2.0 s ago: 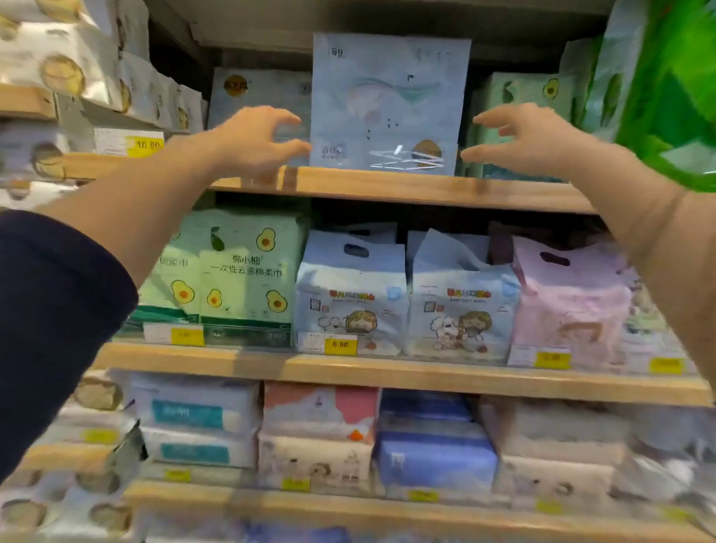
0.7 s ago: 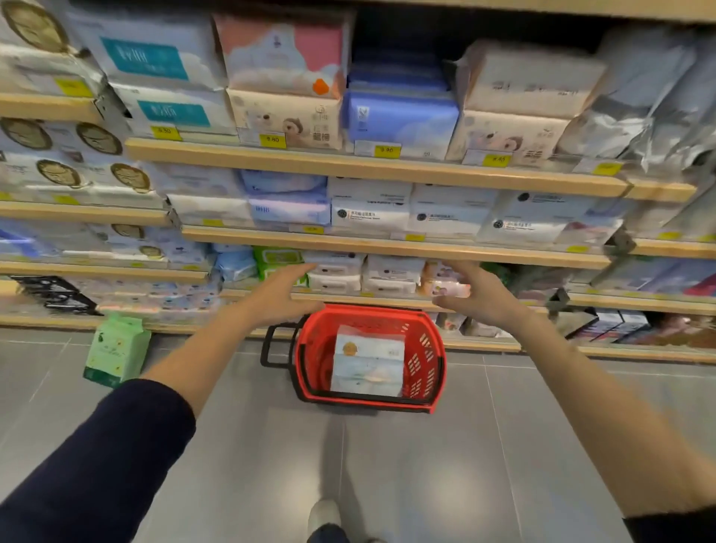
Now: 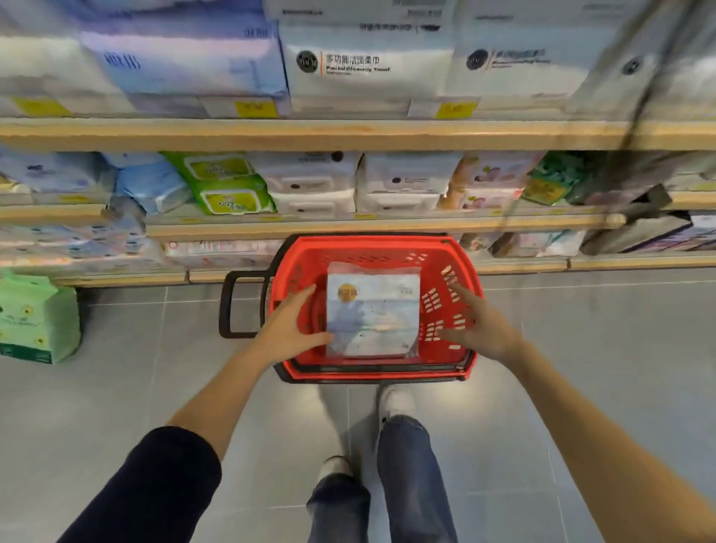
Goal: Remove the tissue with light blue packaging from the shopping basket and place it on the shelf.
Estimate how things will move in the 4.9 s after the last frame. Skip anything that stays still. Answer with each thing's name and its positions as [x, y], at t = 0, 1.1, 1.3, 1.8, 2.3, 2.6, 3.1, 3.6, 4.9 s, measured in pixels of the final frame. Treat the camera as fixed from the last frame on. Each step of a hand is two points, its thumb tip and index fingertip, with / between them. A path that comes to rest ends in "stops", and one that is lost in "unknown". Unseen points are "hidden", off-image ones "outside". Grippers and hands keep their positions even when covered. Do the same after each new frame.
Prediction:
light blue tissue pack: [374, 312] [372, 312] [372, 312] [376, 311] [369, 311] [370, 310] [371, 293] [365, 225] hidden
left hand: [334, 338]/[315, 284] [350, 333]/[330, 281] [348, 334]/[331, 282] [352, 334]/[327, 285] [349, 332]/[321, 282] [346, 326]/[321, 275] [340, 314]/[313, 252] [296, 265]/[222, 123] unknown
right hand: [435, 336]/[447, 284] [396, 333]/[410, 286] [397, 333]/[411, 286] [398, 330]/[415, 281] [394, 326]/[406, 278] [394, 324]/[409, 275] [407, 312]/[419, 254] [441, 259]/[477, 132] unknown

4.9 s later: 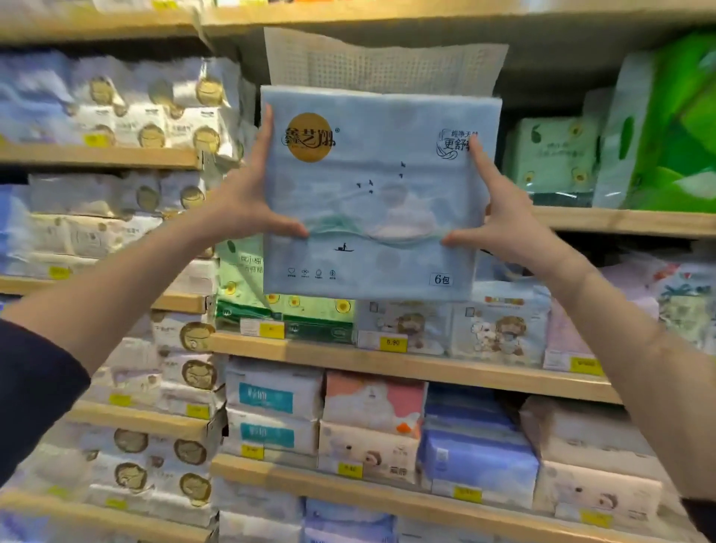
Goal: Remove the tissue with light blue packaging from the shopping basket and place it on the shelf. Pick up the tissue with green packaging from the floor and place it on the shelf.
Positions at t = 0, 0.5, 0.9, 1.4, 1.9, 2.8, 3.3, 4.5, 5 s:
light blue tissue pack: [377, 193] [305, 85] [262, 91] [261, 120] [280, 136] [294, 147] [294, 148] [254, 166] [254, 166]
left hand: [315, 226]/[268, 103] [275, 116]/outside [260, 110]/[208, 10] [269, 139]/[219, 54] [279, 154]/[249, 83] [284, 161]/[263, 100] [286, 163]/[271, 112] [215, 206]/[206, 175] [64, 399]/[72, 338]
right hand: [440, 238]/[469, 131] [385, 120]/[416, 8] [352, 119]/[374, 21] [351, 144]/[366, 60] [354, 157]/[365, 83] [355, 166]/[367, 102] [359, 169]/[366, 107] [375, 215]/[389, 186] [295, 393]/[316, 339]

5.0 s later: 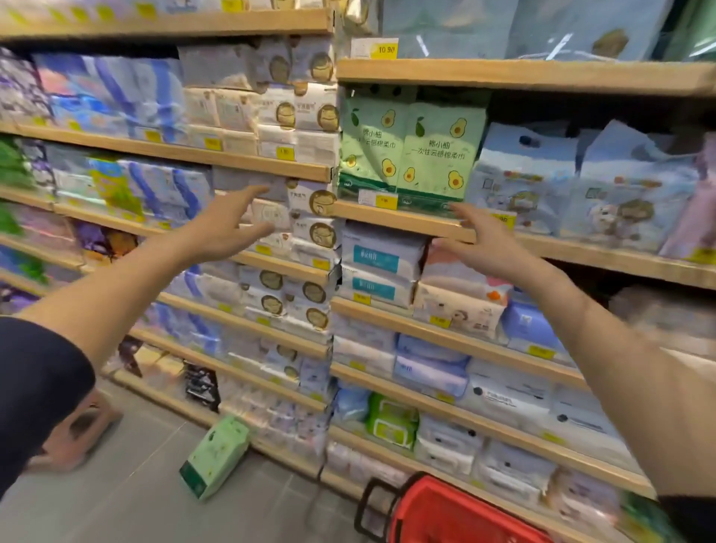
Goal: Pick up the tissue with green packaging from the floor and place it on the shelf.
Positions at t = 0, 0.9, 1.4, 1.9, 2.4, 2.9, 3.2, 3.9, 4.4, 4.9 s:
green avocado-print tissue pack: [215, 457] [215, 457] [215, 457] [215, 457] [215, 457] [215, 457] [216, 456] [208, 452] [198, 385] [218, 300]
left hand: [276, 224]/[269, 185] [127, 469]/[115, 419] [103, 443]/[94, 407] [96, 387]/[105, 361] [130, 418]/[139, 399] [178, 460]/[184, 442] [195, 465]/[198, 439] [188, 466]/[193, 440] [170, 401]/[178, 366] [176, 317]/[186, 266]
right hand: [432, 240]/[447, 203] [265, 445]/[279, 403] [212, 444]/[231, 413] [164, 417]/[194, 403] [172, 442]/[201, 430] [203, 477]/[223, 459] [200, 481]/[224, 457] [201, 472]/[221, 445] [187, 404]/[210, 370] [196, 327]/[224, 285]

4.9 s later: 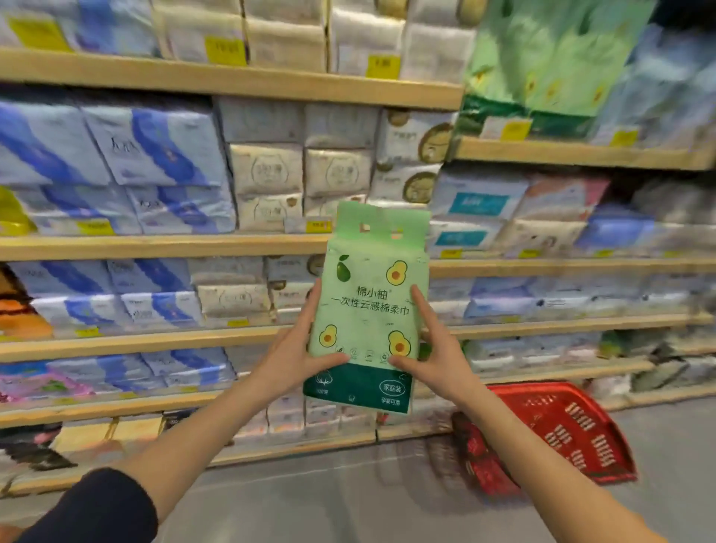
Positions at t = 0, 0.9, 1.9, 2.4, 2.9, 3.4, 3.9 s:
green avocado-print tissue pack: [369, 307] outside outside outside outside outside outside
left hand: [351, 356]/[319, 275] outside outside outside outside outside outside
right hand: [390, 357]/[413, 285] outside outside outside outside outside outside

